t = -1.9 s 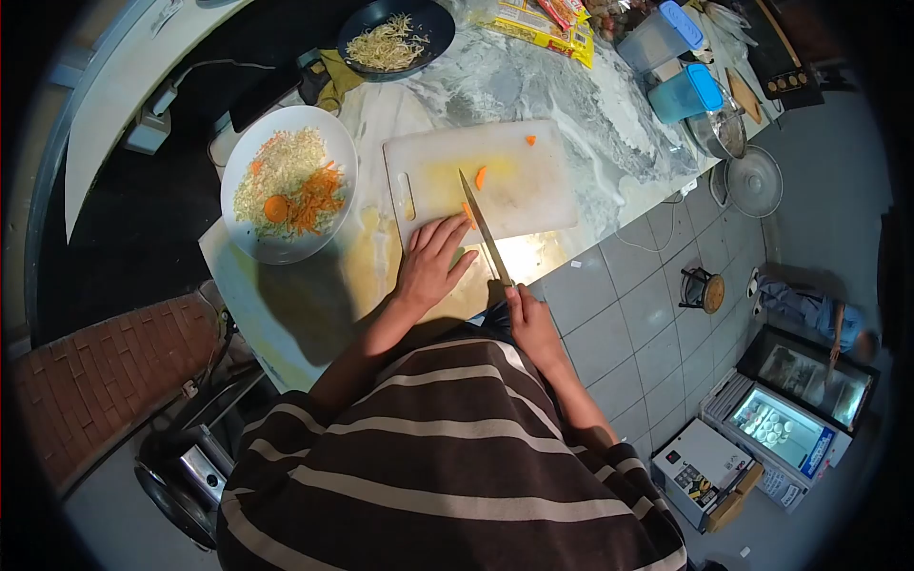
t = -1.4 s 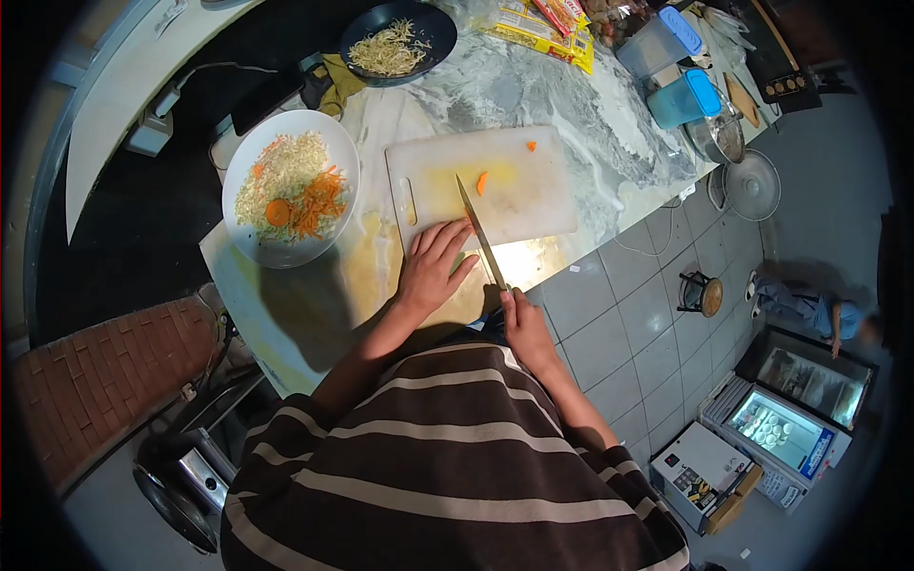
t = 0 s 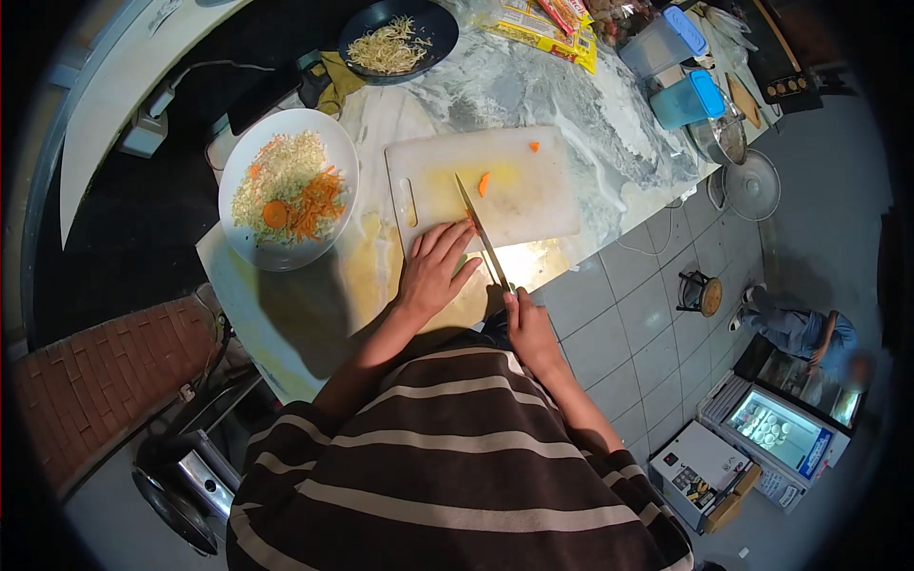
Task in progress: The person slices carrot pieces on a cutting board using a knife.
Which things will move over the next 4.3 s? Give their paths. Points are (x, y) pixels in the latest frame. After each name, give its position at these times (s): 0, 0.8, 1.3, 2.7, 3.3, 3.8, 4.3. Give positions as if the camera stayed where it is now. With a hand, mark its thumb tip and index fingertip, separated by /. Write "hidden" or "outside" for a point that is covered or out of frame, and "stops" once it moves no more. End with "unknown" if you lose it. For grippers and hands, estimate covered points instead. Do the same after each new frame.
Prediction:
kitchen knife: (486, 244) (492, 254) (493, 255) (496, 253) (511, 246) (506, 247) (482, 264)
orange carrot piece: hidden (476, 228) hidden hidden hidden (447, 213) (459, 227)
right hand: (507, 292)/(514, 300) (506, 291)/(515, 294) (507, 290)/(516, 293) (523, 296)/(530, 298) (536, 291)/(529, 304) (529, 290)/(523, 301) (506, 296)/(505, 322)

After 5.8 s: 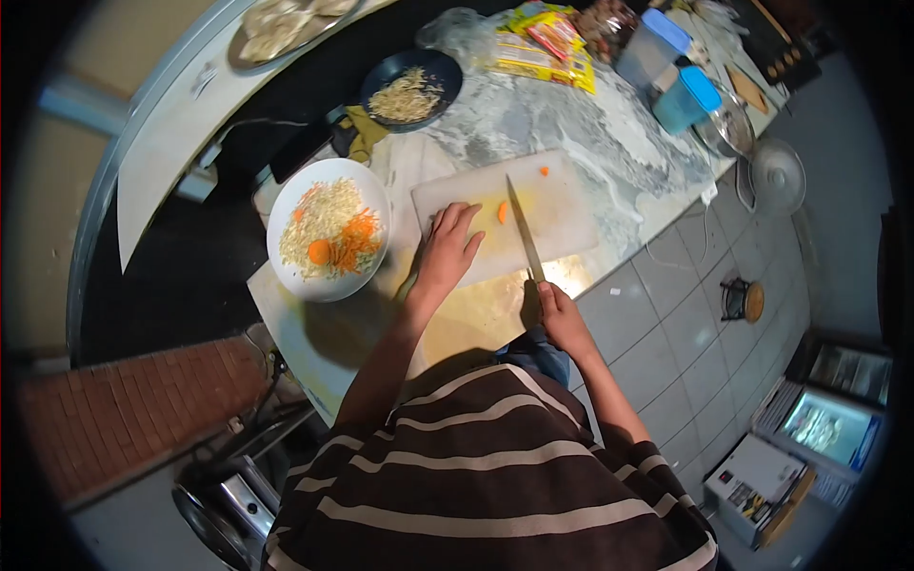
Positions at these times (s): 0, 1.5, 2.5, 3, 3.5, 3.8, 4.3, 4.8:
kitchen knife: (527, 240) (510, 254) (509, 263) (507, 267) (511, 266) (506, 260) (516, 251) (534, 243)
orange carrot wedge: (501, 211) (492, 227) stops
left hand: (480, 232)/(478, 205) (495, 254)/(491, 229) (492, 251)/(496, 232) (494, 241)/(492, 215) (562, 204)/(565, 162) (486, 206)/(482, 182) (492, 253)/(490, 226) (494, 245)/(488, 221)
right hand: (542, 281)/(537, 296) (530, 298)/(538, 306) (527, 299)/(537, 305) (521, 304)/(535, 305) (526, 300)/(539, 302) (522, 302)/(539, 303) (541, 286)/(545, 295) (556, 286)/(547, 310)

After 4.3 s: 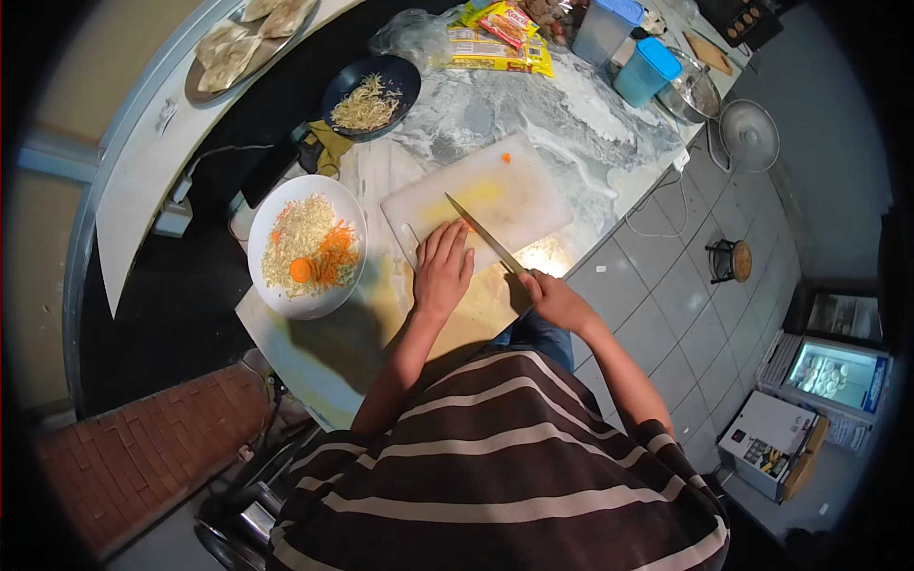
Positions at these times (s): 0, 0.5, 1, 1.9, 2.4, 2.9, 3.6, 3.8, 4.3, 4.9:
kitchen knife: (493, 243) (509, 233) (502, 243) (493, 236) (496, 241) (499, 246) (494, 236) (496, 236) (499, 236) (505, 241)

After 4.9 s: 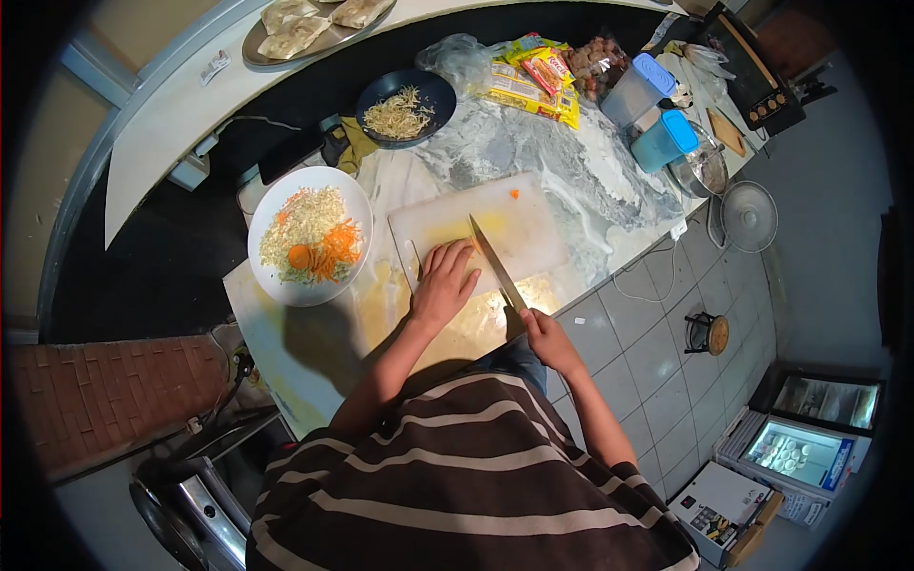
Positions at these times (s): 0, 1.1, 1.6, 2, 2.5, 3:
kitchen knife: (501, 273) (527, 259) (525, 262) (511, 254) (516, 250) (518, 234)
left hand: (476, 267)/(472, 246) (483, 251)/(470, 227) (474, 243)/(459, 228) (447, 250)/(442, 243) (462, 235)/(456, 227) (341, 230)/(335, 228)
right hand: (523, 309)/(529, 317) (554, 268)/(572, 288) (554, 269)/(572, 286) (543, 258)/(559, 274) (546, 260)/(559, 281) (553, 264)/(549, 264)

